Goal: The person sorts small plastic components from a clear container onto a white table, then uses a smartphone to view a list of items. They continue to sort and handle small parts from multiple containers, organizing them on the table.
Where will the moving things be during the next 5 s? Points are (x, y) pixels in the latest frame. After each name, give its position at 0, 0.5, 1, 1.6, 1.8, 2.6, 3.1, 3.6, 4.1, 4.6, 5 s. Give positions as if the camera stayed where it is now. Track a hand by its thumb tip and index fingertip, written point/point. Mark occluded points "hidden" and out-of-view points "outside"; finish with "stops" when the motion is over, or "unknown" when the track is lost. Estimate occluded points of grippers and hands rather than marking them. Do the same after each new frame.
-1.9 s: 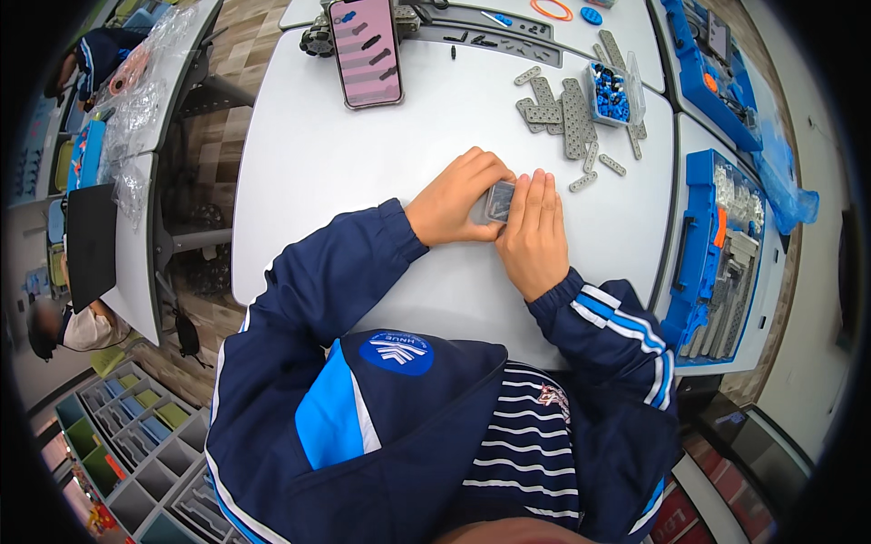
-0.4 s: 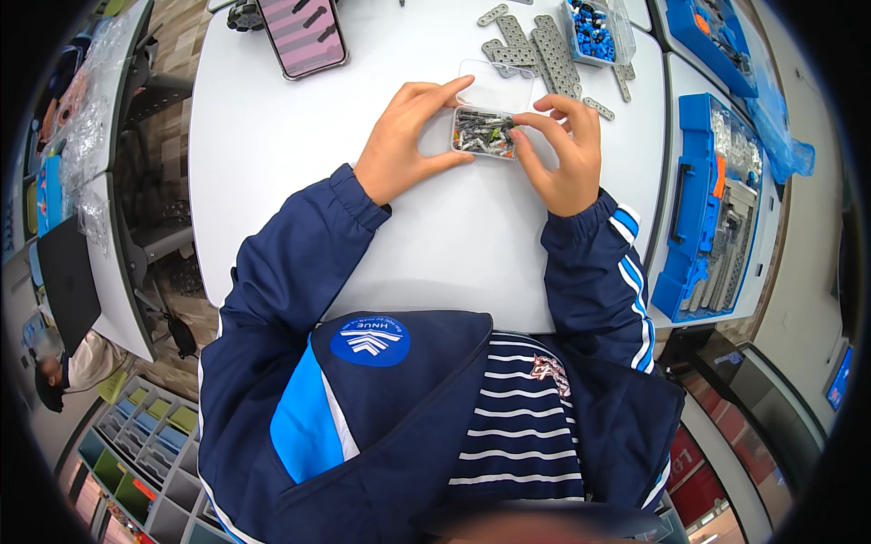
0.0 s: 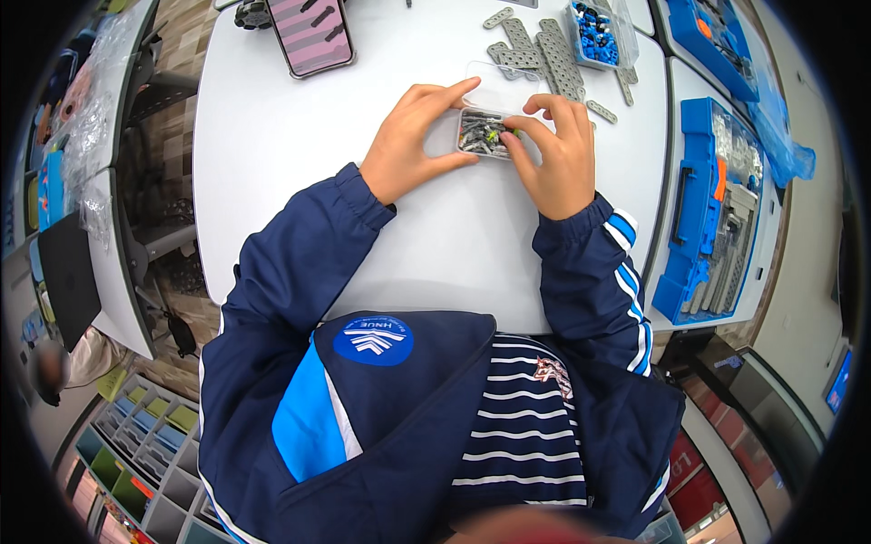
left hand: (469, 160)/(483, 80) (471, 162)/(486, 83) (479, 151)/(495, 115) (490, 142)/(484, 122) (487, 141)/(483, 120) (470, 138)/(475, 122) (461, 100)/(454, 96) (322, 71)/(324, 35) (324, 85)/(306, 36) (315, 80)/(306, 39) (448, 134)/(455, 121)
right hand: (510, 137)/(513, 126) (512, 138)/(512, 129) (538, 119)/(540, 107) (546, 112)/(548, 99) (546, 112)/(548, 99) (514, 136)/(514, 120) (506, 134)/(503, 118) (500, 134)/(500, 125) (501, 138)/(501, 132) (506, 135)/(505, 126) (509, 141)/(508, 129)

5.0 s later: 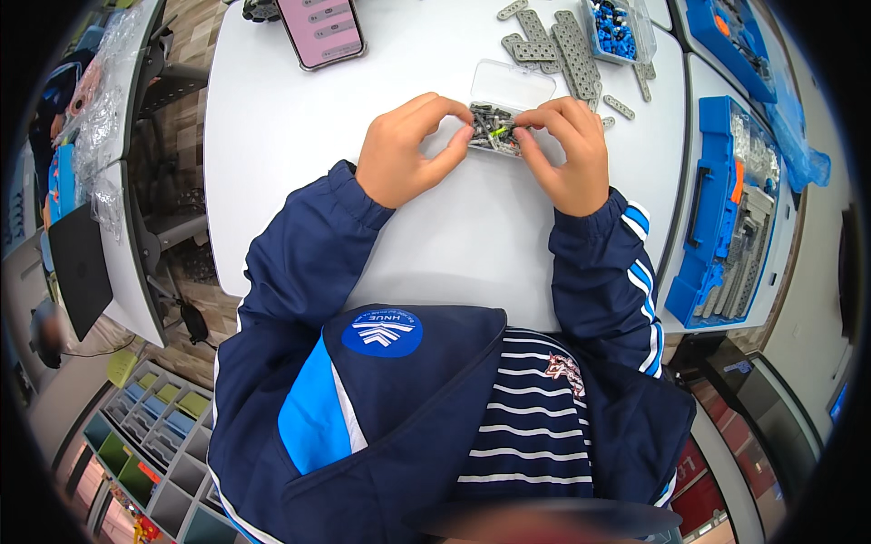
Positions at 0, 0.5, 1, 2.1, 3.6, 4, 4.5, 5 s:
clear hinged box of mixed gray pins: (495, 126) (493, 126) (503, 121) (495, 115) (506, 111) (497, 107) (507, 112) (515, 116)
left hand: (461, 126)/(469, 114) (491, 138)/(482, 117) (491, 110)/(476, 99) (487, 94)/(483, 98) (498, 82)/(491, 82) (487, 44)/(471, 86) (500, 117)/(494, 105) (507, 120)/(495, 108)
right hand: (524, 135)/(523, 123) (515, 135)/(516, 126) (526, 130)/(525, 120) (512, 129)/(513, 118) (543, 131)/(529, 116) (525, 136)/(520, 119) (525, 141)/(524, 133) (541, 126)/(542, 116)

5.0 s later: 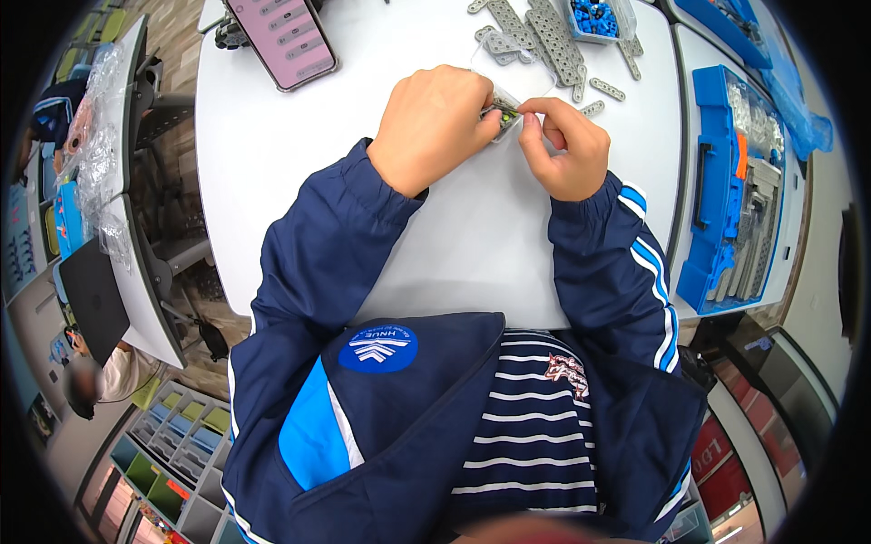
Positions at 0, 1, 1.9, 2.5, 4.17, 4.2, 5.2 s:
clear hinged box of mixed gray pins: (498, 112) (477, 105) (482, 108) (480, 107) (472, 119) (473, 122) (467, 103)
left hand: (490, 117)/(477, 105) (468, 47)/(445, 77) (478, 95)/(472, 83) (462, 99)/(460, 84) (474, 56)/(470, 101) (476, 57)/(474, 105) (459, 84)/(428, 92)
right hand: (527, 119)/(526, 109) (517, 125)/(513, 116) (516, 127)/(511, 117) (515, 128)/(510, 119) (487, 128)/(486, 113) (489, 126)/(487, 110) (465, 119)/(463, 108)

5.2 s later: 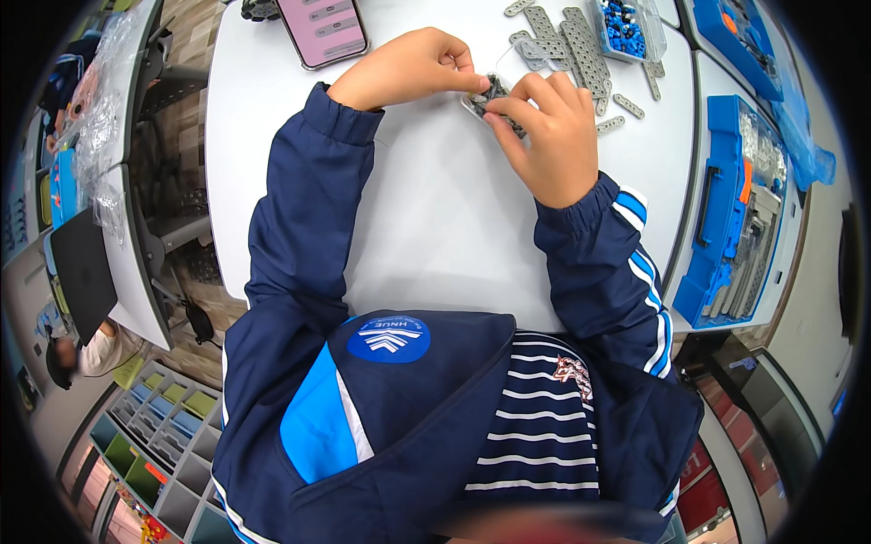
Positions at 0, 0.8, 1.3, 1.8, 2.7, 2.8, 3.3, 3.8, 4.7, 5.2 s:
clear hinged box of mixed gray pins: (495, 103) (498, 103) (498, 104) (506, 103) (507, 107) (508, 107) (511, 110) (510, 105) (507, 106) (518, 107)
left hand: (489, 83)/(455, 87) (483, 91)/(455, 92) (486, 90)/(456, 93) (483, 87)/(464, 92) (482, 91)/(466, 96) (481, 90)/(465, 96) (480, 90)/(467, 95) (484, 91)/(468, 96) (485, 95)/(468, 93) (491, 62)/(484, 69)
right hand: (492, 119)/(492, 107) (512, 119)/(501, 113) (512, 126)/(504, 119) (508, 102)/(495, 75) (504, 105)/(500, 91) (503, 103)/(499, 93) (524, 96)/(521, 94) (505, 96)/(496, 77) (508, 101)/(501, 92) (514, 95)/(510, 84)

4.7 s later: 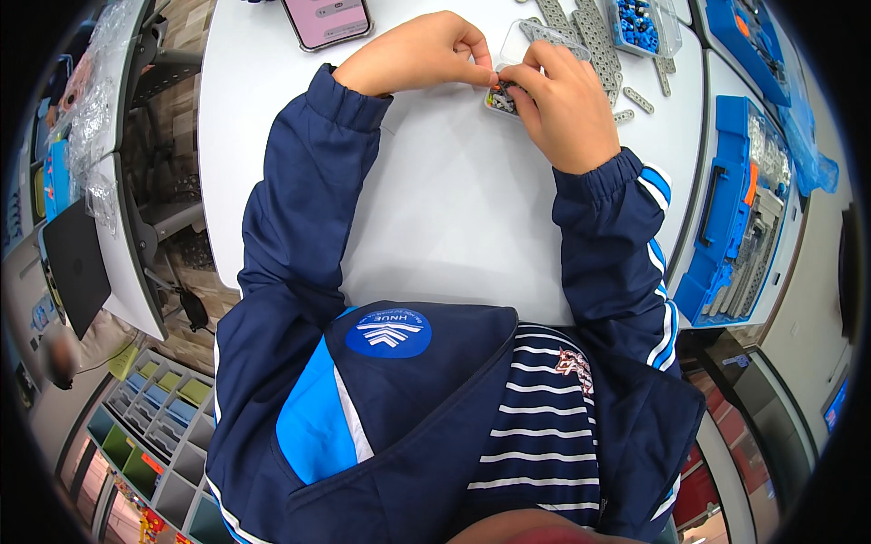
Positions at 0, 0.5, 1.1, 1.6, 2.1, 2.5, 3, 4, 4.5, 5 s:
left hand: (493, 81)/(474, 79) (501, 47)/(492, 55) (513, 57)/(505, 79) (502, 51)/(489, 65) (509, 74)/(489, 77) (504, 75)/(490, 79) (503, 75)/(489, 79) (492, 43)/(497, 62) (507, 71)/(486, 74) (506, 74)/(488, 78)
right hand: (516, 88)/(509, 79) (523, 83)/(520, 71) (542, 72)/(540, 57) (519, 70)/(516, 50) (522, 65)/(517, 52) (534, 67)/(527, 55) (548, 88)/(533, 77) (534, 86)/(529, 73) (516, 86)/(511, 75) (518, 92)/(515, 82)

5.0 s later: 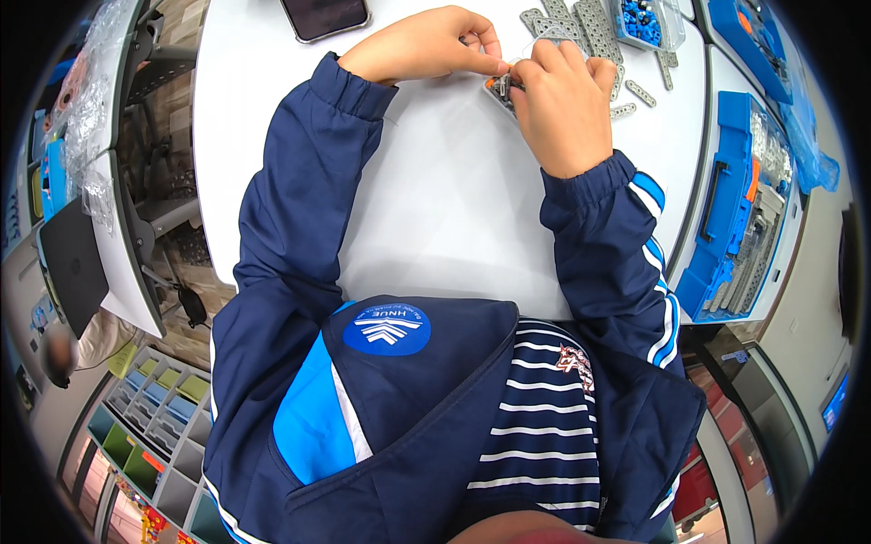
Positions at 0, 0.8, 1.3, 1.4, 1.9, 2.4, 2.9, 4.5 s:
clear hinged box of mixed gray pins: (510, 92) (526, 100) (526, 100) (526, 100) (524, 98) (526, 102) (532, 109) (532, 109)
bunch of small dark gray pins: hidden (482, 61) (465, 43) hidden hidden hidden (485, 68) (485, 63)
left hand: (506, 65)/(488, 69) (513, 24)/(513, 81) (510, 20)/(506, 65) (516, 40)/(493, 69) (512, 74)/(490, 71) (511, 75)/(492, 74) (530, 25)/(543, 86) (504, 4)/(535, 68)
right hand: (518, 84)/(516, 74) (521, 74)/(526, 59) (558, 79)/(555, 66) (552, 84)/(549, 71) (539, 92)/(539, 88) (523, 88)/(523, 80) (547, 63)/(537, 53) (562, 74)/(553, 52)

